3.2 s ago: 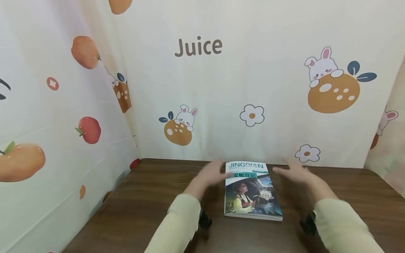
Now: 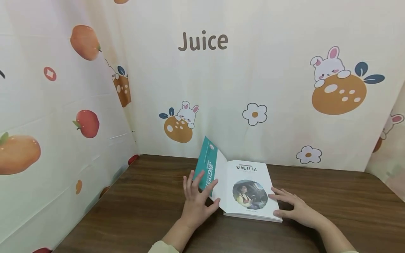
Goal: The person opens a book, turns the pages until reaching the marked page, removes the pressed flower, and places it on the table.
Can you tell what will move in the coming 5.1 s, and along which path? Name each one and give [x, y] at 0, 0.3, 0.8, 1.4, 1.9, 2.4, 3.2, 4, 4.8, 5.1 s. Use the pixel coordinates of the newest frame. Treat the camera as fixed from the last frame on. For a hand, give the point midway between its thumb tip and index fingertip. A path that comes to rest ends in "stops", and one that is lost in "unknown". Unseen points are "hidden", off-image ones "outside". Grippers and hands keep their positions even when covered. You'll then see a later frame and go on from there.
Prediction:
paperback book with teal and white illustrated cover: [241, 187] [237, 187] [231, 188] stops
left hand: [218, 191] [208, 190] [198, 193] [232, 200] [250, 208] [249, 207] [243, 193] [239, 194] [236, 198] [235, 200]

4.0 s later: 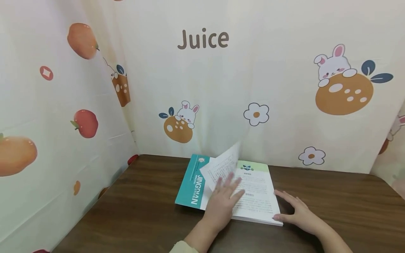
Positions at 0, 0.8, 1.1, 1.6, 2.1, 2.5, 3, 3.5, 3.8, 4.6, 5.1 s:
left hand: [239, 196] [237, 200] [236, 202] [239, 203] [249, 212] [249, 213] [248, 212] [249, 204] [243, 197] [232, 190] [228, 191]
right hand: [275, 206] [275, 206] [275, 205] [274, 205] [276, 208] [275, 207] [278, 197] stops

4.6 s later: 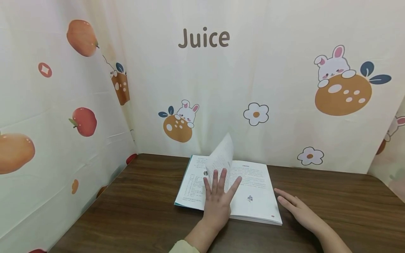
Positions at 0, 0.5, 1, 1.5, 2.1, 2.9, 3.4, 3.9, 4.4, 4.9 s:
left hand: [232, 190] [228, 190] [227, 195] [234, 197] [249, 213] [246, 211] [240, 193] [237, 194] [238, 200] [239, 202]

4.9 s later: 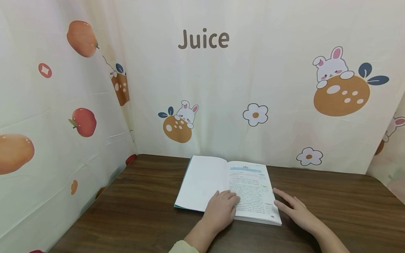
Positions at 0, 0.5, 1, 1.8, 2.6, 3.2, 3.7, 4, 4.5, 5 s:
left hand: [238, 202] [243, 206] [245, 209] [245, 209] [240, 195] [234, 190] [228, 187] [226, 186] [233, 199] [249, 211]
right hand: [276, 197] [273, 204] [273, 207] [277, 194] [274, 201] [273, 202] unknown

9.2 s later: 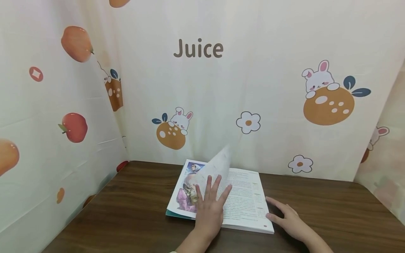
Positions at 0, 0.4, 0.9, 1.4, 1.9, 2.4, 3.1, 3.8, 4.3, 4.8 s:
left hand: [225, 198] [226, 204] [228, 210] [232, 216] [236, 216] [243, 224] [242, 222] [241, 222] [240, 211] [231, 203]
right hand: [267, 209] [266, 208] [267, 209] [267, 208] [266, 210] [267, 212] [266, 213] [271, 201] [271, 201] unknown

